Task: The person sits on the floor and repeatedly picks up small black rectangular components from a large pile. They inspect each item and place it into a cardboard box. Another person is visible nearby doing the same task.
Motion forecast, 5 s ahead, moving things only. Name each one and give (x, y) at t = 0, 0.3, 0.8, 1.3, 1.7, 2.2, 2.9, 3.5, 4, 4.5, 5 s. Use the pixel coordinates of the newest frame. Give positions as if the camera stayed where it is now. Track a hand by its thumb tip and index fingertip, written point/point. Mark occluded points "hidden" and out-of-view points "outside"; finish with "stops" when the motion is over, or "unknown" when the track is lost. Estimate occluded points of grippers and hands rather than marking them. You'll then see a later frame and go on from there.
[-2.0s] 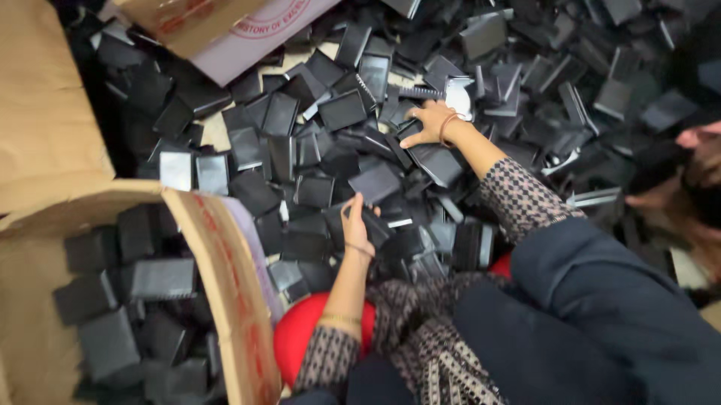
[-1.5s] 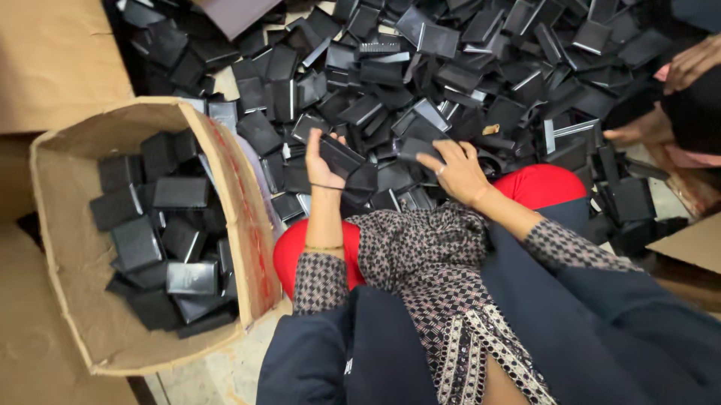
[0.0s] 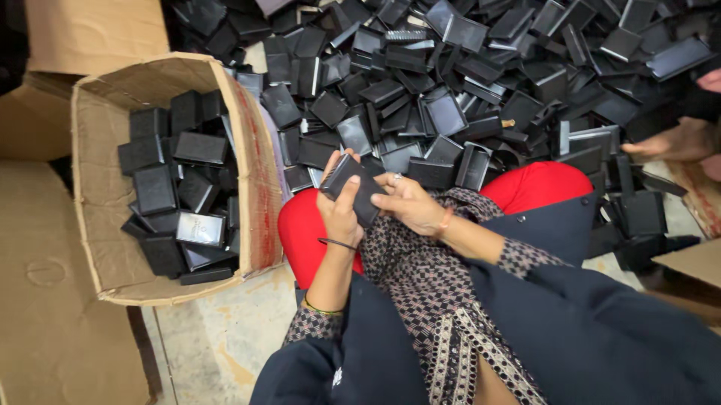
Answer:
black plastic case: (351, 187) (267, 192) (133, 191) stops
black plastic case: hidden hidden (430, 165) (354, 209) (394, 183) (380, 182) (284, 188) (204, 197) stops
black plastic case: hidden hidden hidden hidden hidden hidden hidden (370, 187) (330, 221) (403, 172) (375, 182)
left hand: (356, 177)/(340, 152) (282, 183)/(261, 164) (354, 166)/(364, 189) (349, 181)/(345, 172) (378, 166)/(382, 163) (339, 161)/(365, 145) (301, 177)/(287, 154) (357, 170)/(335, 148) (323, 185)/(321, 183) (371, 159)/(382, 161) (356, 163)/(351, 149)
right hand: (377, 196)/(371, 178) (385, 174)/(386, 156) (431, 170)/(441, 160) (394, 152)/(390, 143) (399, 190)/(400, 166) (384, 198)/(385, 172) (392, 184)/(392, 176) (381, 172)/(381, 167) (373, 170)/(375, 160) (405, 191)/(421, 155) (383, 209)/(382, 172)

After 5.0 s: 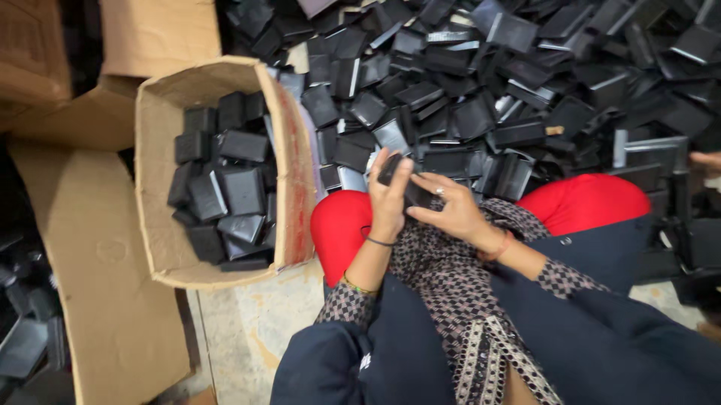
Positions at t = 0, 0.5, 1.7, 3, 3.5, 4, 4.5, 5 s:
black plastic case: (408, 186) (370, 191) (206, 196) (206, 196) (206, 196) (206, 196) hidden hidden
black plastic case: hidden hidden (387, 219) (389, 188) (206, 188) (230, 209) stops
left hand: (389, 166)/(385, 152) (363, 182)/(354, 153) (380, 172)/(392, 173) (395, 180)/(385, 151) (233, 169)/(197, 166) (425, 141)/(412, 126) (393, 119)/(385, 117) (440, 117)/(445, 122)
right hand: (413, 214)/(414, 177) (402, 203)/(396, 184) (461, 135)/(469, 127) (419, 196)/(406, 188) (507, 145)/(512, 132) (488, 155)/(496, 141) (437, 41)/(429, 12) (479, 107)/(492, 76)

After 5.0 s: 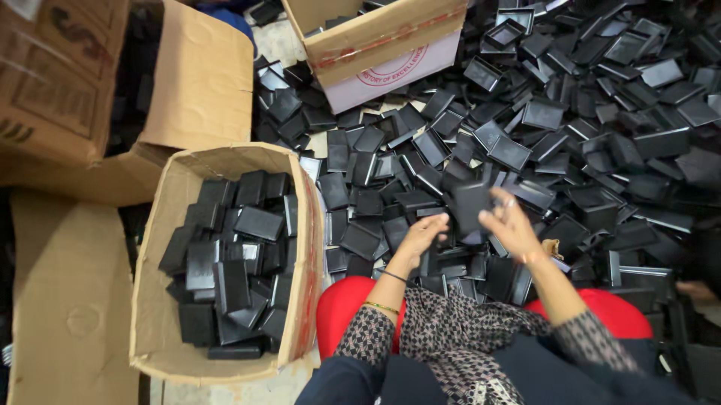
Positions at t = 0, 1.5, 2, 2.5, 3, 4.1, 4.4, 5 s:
black plastic case: (470, 208) (260, 271) (235, 291) (235, 291) (235, 291) (235, 291) (235, 291) hidden
black plastic case: hidden hidden (416, 227) (419, 239) (408, 241) (421, 248) (423, 257) (204, 267)
left hand: (445, 216)/(449, 221) (301, 264)/(271, 270) (410, 218)/(393, 204) (416, 227)/(410, 221) (379, 207)/(395, 209) (386, 214)/(420, 216) (392, 220)/(420, 229) (237, 260)/(219, 276)
right hand: (482, 213)/(493, 187) (431, 214)/(439, 206) (431, 239)/(432, 234) (424, 158)/(441, 147) (469, 276)/(458, 248) (426, 265)/(431, 241) (423, 283)/(432, 252) (436, 238)/(453, 238)

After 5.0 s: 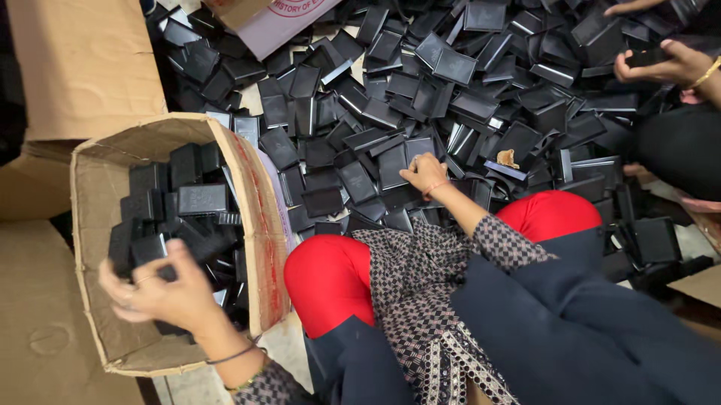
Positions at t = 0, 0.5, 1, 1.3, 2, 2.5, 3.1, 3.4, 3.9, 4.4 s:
black plastic case: hidden (387, 171) (392, 191) (402, 205) (385, 197) (407, 195) (387, 197) (241, 246) (205, 218) (205, 218)
black plastic case: hidden hidden hidden hidden hidden hidden hidden hidden (410, 169) (399, 203)
left hand: (180, 243)/(168, 263) (402, 165)/(372, 164) (374, 170)/(360, 168) (389, 185)/(383, 174) (377, 158)/(381, 168) (385, 175)/(402, 178) (347, 180)/(370, 181) (245, 239)/(233, 242) (352, 182)/(347, 179) (393, 184)/(375, 174)
right hand: (397, 171)/(414, 167) (398, 184)/(412, 178) (393, 106)/(397, 83) (382, 88)/(367, 47) (450, 183)/(452, 164) (421, 208)/(429, 168) (403, 234)/(407, 204) (406, 210)/(405, 184) (416, 185)/(423, 166) (344, 63)/(353, 34)

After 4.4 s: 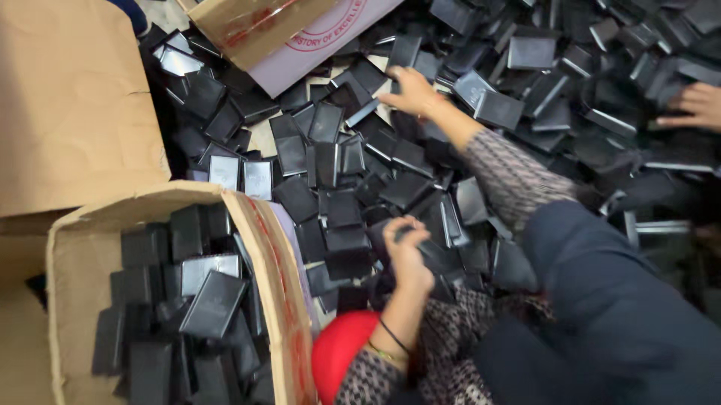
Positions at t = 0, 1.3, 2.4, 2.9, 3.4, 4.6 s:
black plastic case: (428, 253) (401, 231) (416, 257) (166, 355) hidden hidden
white and brown cardboard box with red stamp: (287, 32) (287, 32) (287, 32) (287, 32) (287, 32) (279, 2)
left hand: (421, 231)/(400, 219) (395, 196)/(392, 198) (371, 237)/(404, 236) (244, 384)/(182, 404) (463, 280)/(484, 262) (299, 7)/outside
right hand: (369, 98)/(379, 64) (468, 250)/(465, 211) (446, 314)/(448, 264) (542, 263)/(547, 237) (635, 305)/(591, 303) (494, 140)/(504, 78)

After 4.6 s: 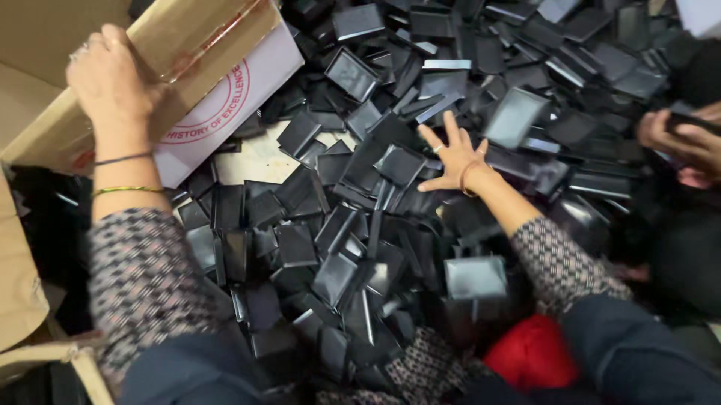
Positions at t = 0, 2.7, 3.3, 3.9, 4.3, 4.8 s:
white and brown cardboard box with red stamp: (169, 84) (121, 107) (121, 107) (121, 107) hidden hidden
left hand: (182, 94)/(116, 34) (336, 68)/(339, 77) (379, 171)/(389, 177) (384, 339)/(369, 316) (398, 396)/(393, 380) (361, 370)/(365, 329)
right hand: (425, 190)/(423, 126) (352, 99)/(382, 82) (404, 199)/(394, 196) (497, 273)/(490, 253) (435, 307)/(439, 283) (370, 359)/(371, 350)

